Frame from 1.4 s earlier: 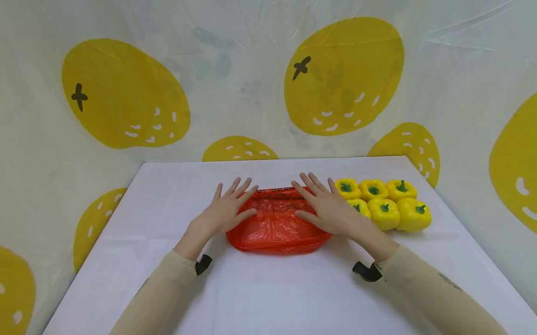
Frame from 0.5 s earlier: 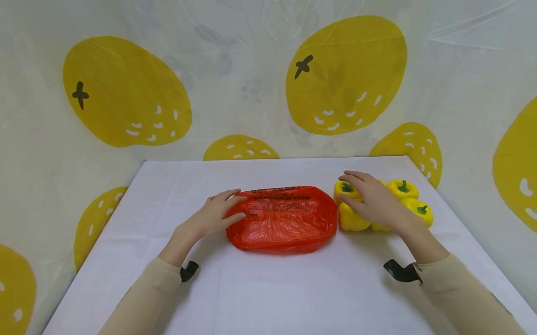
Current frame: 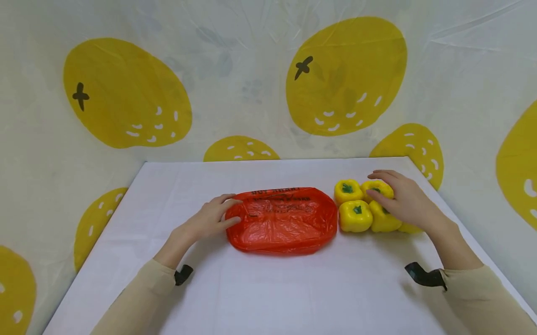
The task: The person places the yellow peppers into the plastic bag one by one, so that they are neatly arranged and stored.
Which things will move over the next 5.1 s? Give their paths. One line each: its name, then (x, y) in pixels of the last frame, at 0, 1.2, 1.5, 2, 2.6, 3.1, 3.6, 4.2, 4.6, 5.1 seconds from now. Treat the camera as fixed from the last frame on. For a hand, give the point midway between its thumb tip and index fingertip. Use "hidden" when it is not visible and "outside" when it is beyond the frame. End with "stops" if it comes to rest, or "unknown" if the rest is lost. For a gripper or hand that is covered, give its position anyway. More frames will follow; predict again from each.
yellow bell pepper: (410, 227) (410, 227) (410, 227) (418, 216) (419, 217) (422, 218) (431, 211) (424, 201) (408, 195) (377, 187)
right hand: (374, 186) (425, 201) (427, 208) (422, 215) (422, 214) (425, 213) (432, 204) (427, 194) (411, 186) (381, 179)

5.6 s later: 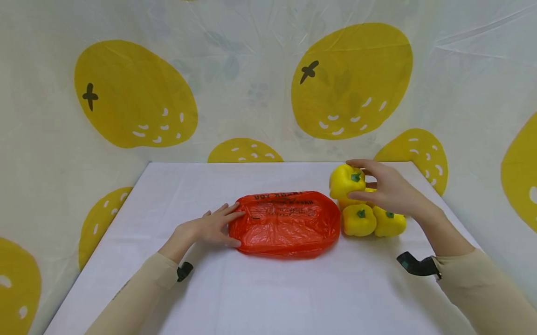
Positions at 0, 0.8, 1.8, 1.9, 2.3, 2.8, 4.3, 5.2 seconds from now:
yellow bell pepper: (347, 182) (315, 191) (291, 199) (289, 199) (276, 201) (263, 203) stops
right hand: (353, 180) (320, 190) (295, 198) (293, 198) (280, 201) (266, 201) (283, 201) (339, 191)

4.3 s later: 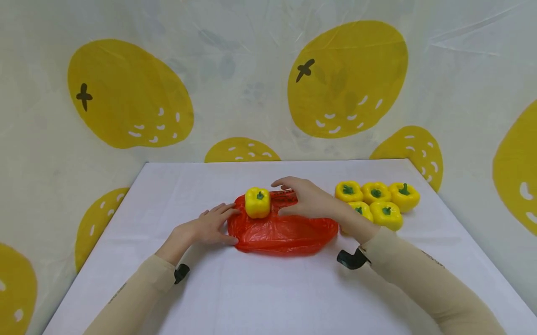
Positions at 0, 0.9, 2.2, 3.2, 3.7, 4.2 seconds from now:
right hand: (280, 200) (336, 189) (402, 175) (405, 191) (403, 193) (407, 194)

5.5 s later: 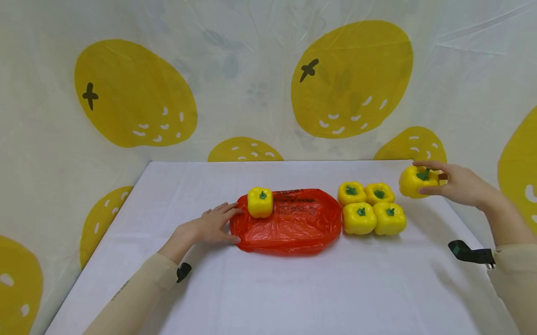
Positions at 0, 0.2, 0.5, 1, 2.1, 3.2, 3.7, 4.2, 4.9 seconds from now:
yellow bell pepper: (419, 181) (414, 176) (401, 174) (377, 174) (328, 190) (291, 213) (279, 221) (269, 223) (263, 225)
right hand: (422, 178) (417, 173) (406, 171) (381, 174) (330, 191) (293, 212) (280, 220) (272, 224) (266, 227)

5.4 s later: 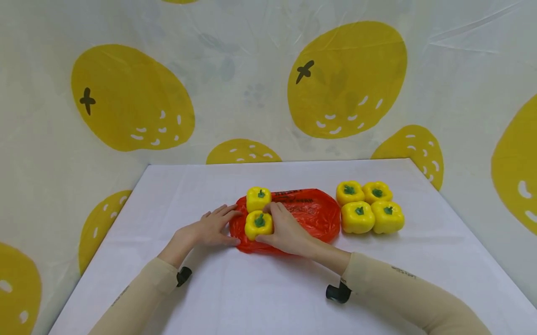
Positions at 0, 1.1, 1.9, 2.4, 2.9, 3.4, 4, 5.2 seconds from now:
yellow bell pepper: (388, 217) (388, 217) (388, 217) (388, 217) (388, 217) (388, 217) (388, 219) (394, 207)
right hand: (264, 226) (295, 212) (340, 198) (368, 191) (390, 193) (391, 204) (393, 213) (404, 205)

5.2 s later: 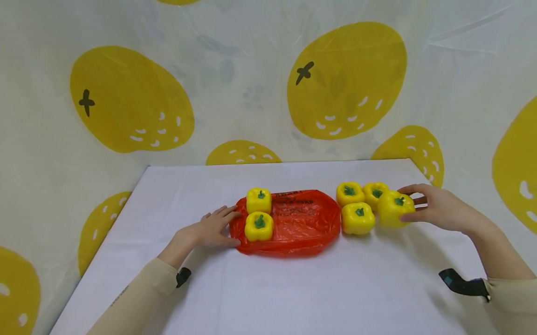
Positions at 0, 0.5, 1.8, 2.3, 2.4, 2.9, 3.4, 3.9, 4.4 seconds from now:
yellow bell pepper: (395, 208) (369, 179) (301, 193) (294, 199) (294, 199) (292, 203) (291, 205) (287, 204) (286, 204)
right hand: (404, 205) (377, 178) (310, 191) (302, 196) (301, 196) (298, 199) (296, 201) stops

